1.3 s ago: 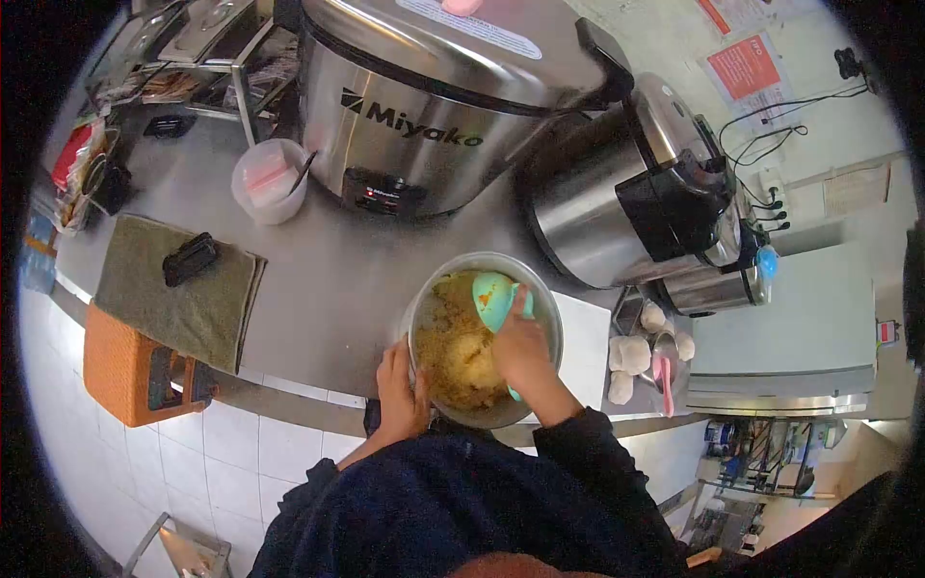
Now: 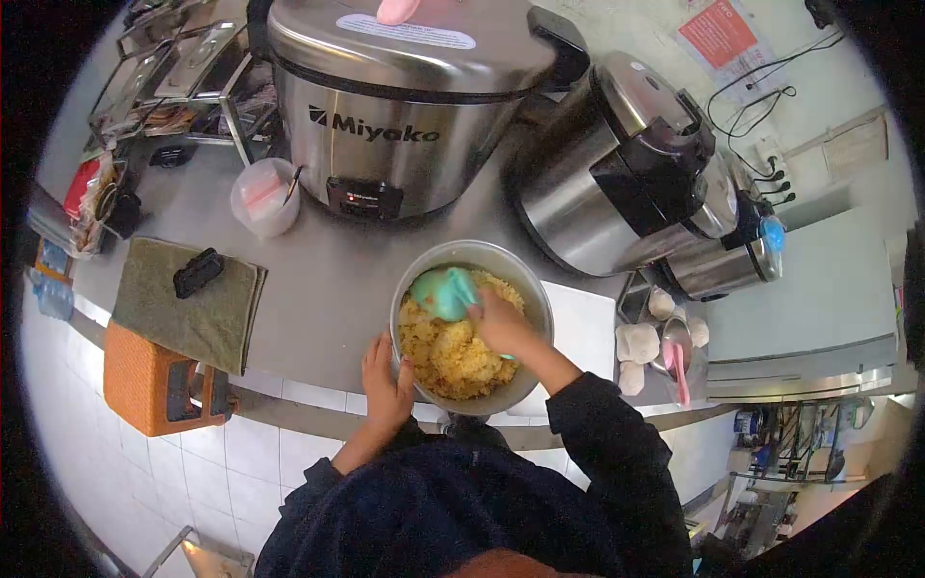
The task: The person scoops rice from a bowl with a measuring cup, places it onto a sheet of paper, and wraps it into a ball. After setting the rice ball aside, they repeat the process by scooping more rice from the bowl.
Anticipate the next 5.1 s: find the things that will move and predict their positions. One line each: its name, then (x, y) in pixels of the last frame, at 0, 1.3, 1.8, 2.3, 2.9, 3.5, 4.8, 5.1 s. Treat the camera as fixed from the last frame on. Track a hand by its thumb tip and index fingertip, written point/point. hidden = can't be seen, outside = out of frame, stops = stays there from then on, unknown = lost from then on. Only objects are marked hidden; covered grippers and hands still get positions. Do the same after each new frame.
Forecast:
mint green measuring scoop: (447, 293) (458, 364) (492, 336) (464, 304) (422, 366) (454, 354) (428, 333) (416, 337)
metal bowl of yellow rice: (471, 328) (462, 331) (463, 330) (444, 341) (443, 332) stops
left hand: (405, 358)/(387, 326) (397, 355)/(380, 322) (403, 298)/(400, 272) (371, 330)/(367, 296) (368, 329)/(365, 297) (372, 329)/(367, 297) (393, 371)/(363, 337) (389, 370)/(364, 335)
right hand: (476, 307)/(480, 292) (493, 366)/(494, 350) (541, 364)/(538, 320) (491, 350)/(500, 312) (479, 410)/(451, 374) (499, 370)/(493, 343) (471, 349)/(476, 341) (468, 353)/(471, 354)

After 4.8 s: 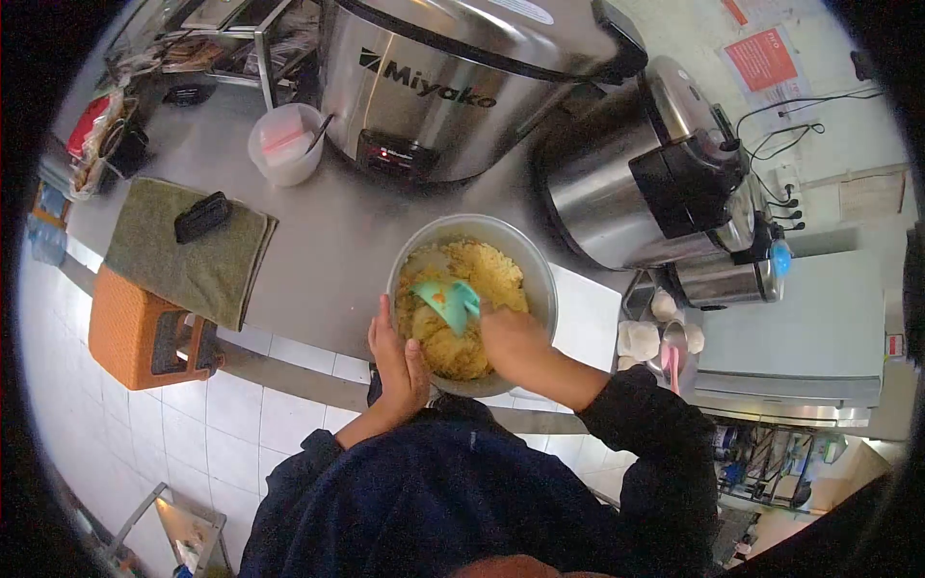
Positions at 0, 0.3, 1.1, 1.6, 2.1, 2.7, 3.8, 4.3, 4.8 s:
mint green measuring scoop: (448, 303) (434, 307) (451, 308) (431, 324) (456, 310) (440, 321) (471, 287) (442, 322) (440, 316)
right hand: (492, 326)/(496, 317) (487, 329)/(488, 330) (507, 340)/(499, 304) (472, 359)/(474, 344) (517, 347)/(512, 308) (486, 352)/(487, 319) (514, 331)/(520, 294) (480, 355)/(483, 329) (481, 344)/(483, 345)

